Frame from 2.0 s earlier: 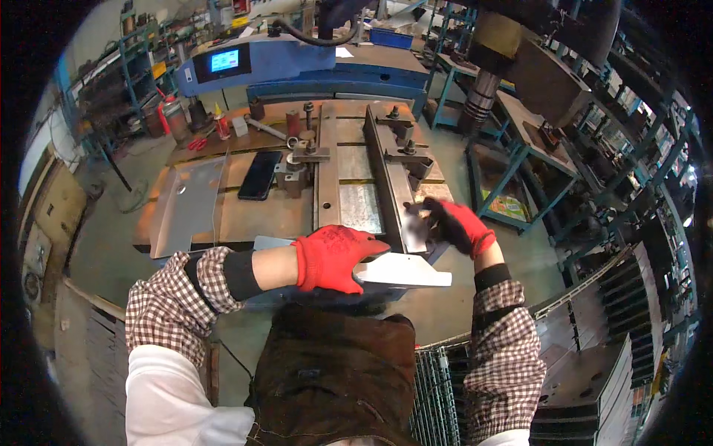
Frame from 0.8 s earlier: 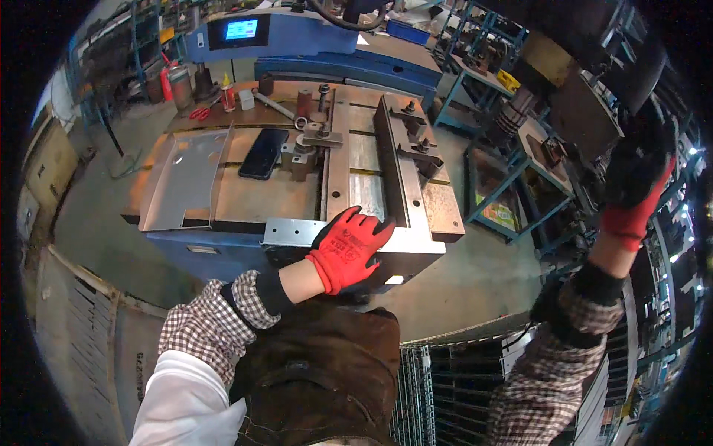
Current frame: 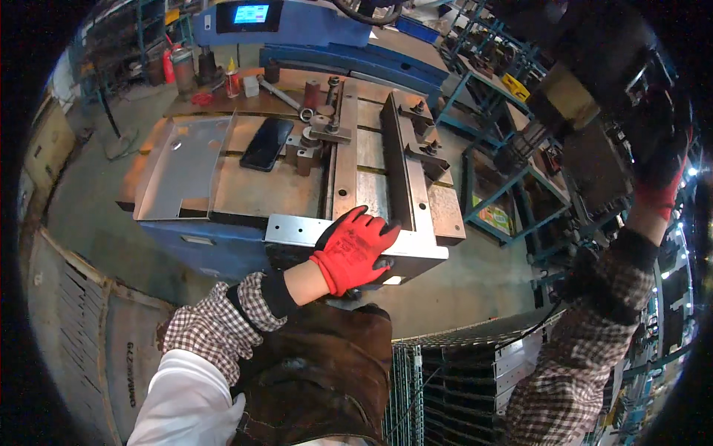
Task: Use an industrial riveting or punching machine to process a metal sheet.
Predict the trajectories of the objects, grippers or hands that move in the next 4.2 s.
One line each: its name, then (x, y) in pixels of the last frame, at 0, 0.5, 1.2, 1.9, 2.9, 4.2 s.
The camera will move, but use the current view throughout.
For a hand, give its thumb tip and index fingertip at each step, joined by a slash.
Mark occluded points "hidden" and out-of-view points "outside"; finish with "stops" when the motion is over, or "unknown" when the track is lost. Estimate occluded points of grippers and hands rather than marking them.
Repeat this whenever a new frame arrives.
black machine head with brass collar and chuck: (568, 96) (505, 180) (484, 161) (481, 164) (476, 169) (476, 168)
right hand: (672, 110)/(658, 81) (591, 191)/(622, 160) (562, 175)/(600, 129) (565, 181)/(582, 141) (550, 190)/(594, 148) (613, 205)/(595, 166)

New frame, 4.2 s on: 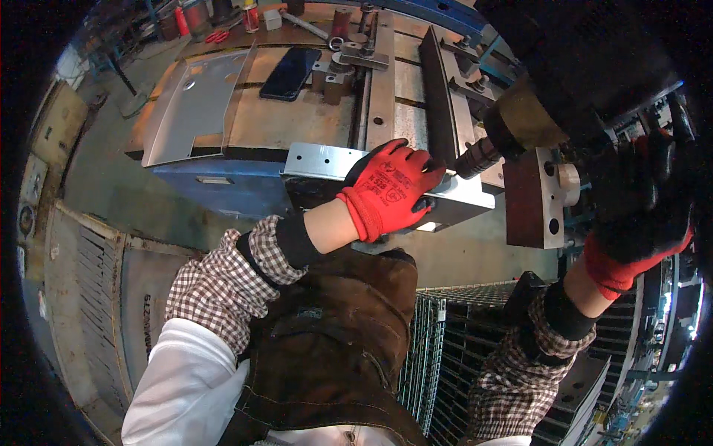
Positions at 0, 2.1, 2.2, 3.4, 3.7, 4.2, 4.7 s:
black machine head with brass collar and chuck: (546, 106) (572, 89) (572, 89) (572, 89) (565, 83) (564, 83) (557, 83)
right hand: (683, 194)/(667, 144) (463, 181)/(489, 156) (465, 180)/(490, 156) unknown

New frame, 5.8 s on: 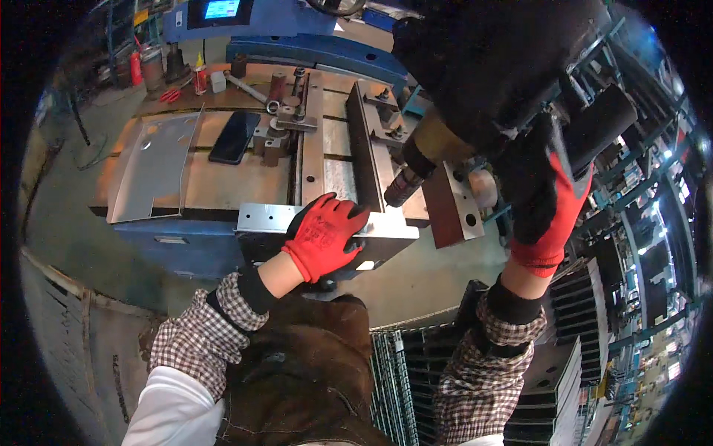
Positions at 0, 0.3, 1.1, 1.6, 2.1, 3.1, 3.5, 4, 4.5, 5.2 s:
black machine head with brass collar and chuck: (455, 123) (466, 130) (464, 126) (451, 135) (455, 136) (440, 152) stops
right hand: (549, 147)/(552, 119) (535, 159)/(557, 137) (591, 179)/(581, 133) (583, 164)/(578, 119) (580, 162)/(577, 117) (565, 173)/(563, 129) (568, 179)/(568, 133) (575, 180)/(573, 132) (570, 177)/(569, 129) (578, 183)/(572, 128)

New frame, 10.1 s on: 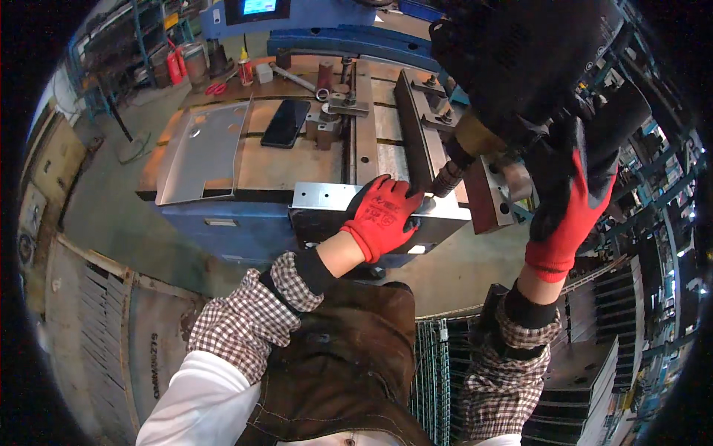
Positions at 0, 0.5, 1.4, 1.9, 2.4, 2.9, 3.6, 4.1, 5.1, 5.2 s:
black machine head with brass collar and chuck: (488, 123) (496, 106) (396, 59) (355, 88) (340, 93) (342, 104) (344, 115) (340, 116) (348, 109) (348, 109)
right hand: (575, 154)/(594, 132) (584, 137)/(589, 106) (540, 31)/outside (397, 33)/outside (397, 33)/outside (405, 49)/(426, 2) (421, 65)/(447, 16) (417, 74)/(448, 25) (437, 126)/(448, 105) (435, 135)/(443, 118)

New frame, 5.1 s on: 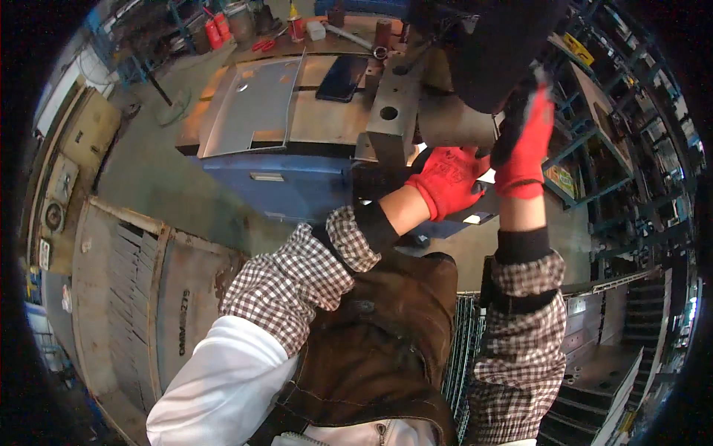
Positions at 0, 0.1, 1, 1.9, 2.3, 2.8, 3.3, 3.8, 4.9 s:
left hand: (474, 190)/(478, 163) (482, 193)/(481, 169) (471, 188)/(469, 160) (471, 190)/(471, 158) (472, 189)/(471, 160) (470, 186)/(469, 158) (469, 194)/(478, 158) (457, 194)/(472, 155) (465, 186)/(477, 150)
right hand: (512, 92)/(522, 72) (506, 102)/(513, 86) (457, 109)/(468, 105) (453, 112)/(461, 108) (453, 112)/(464, 109) (452, 112)/(463, 107) (462, 244)/(460, 234) (413, 234)/(411, 224) (425, 217)/(414, 207)

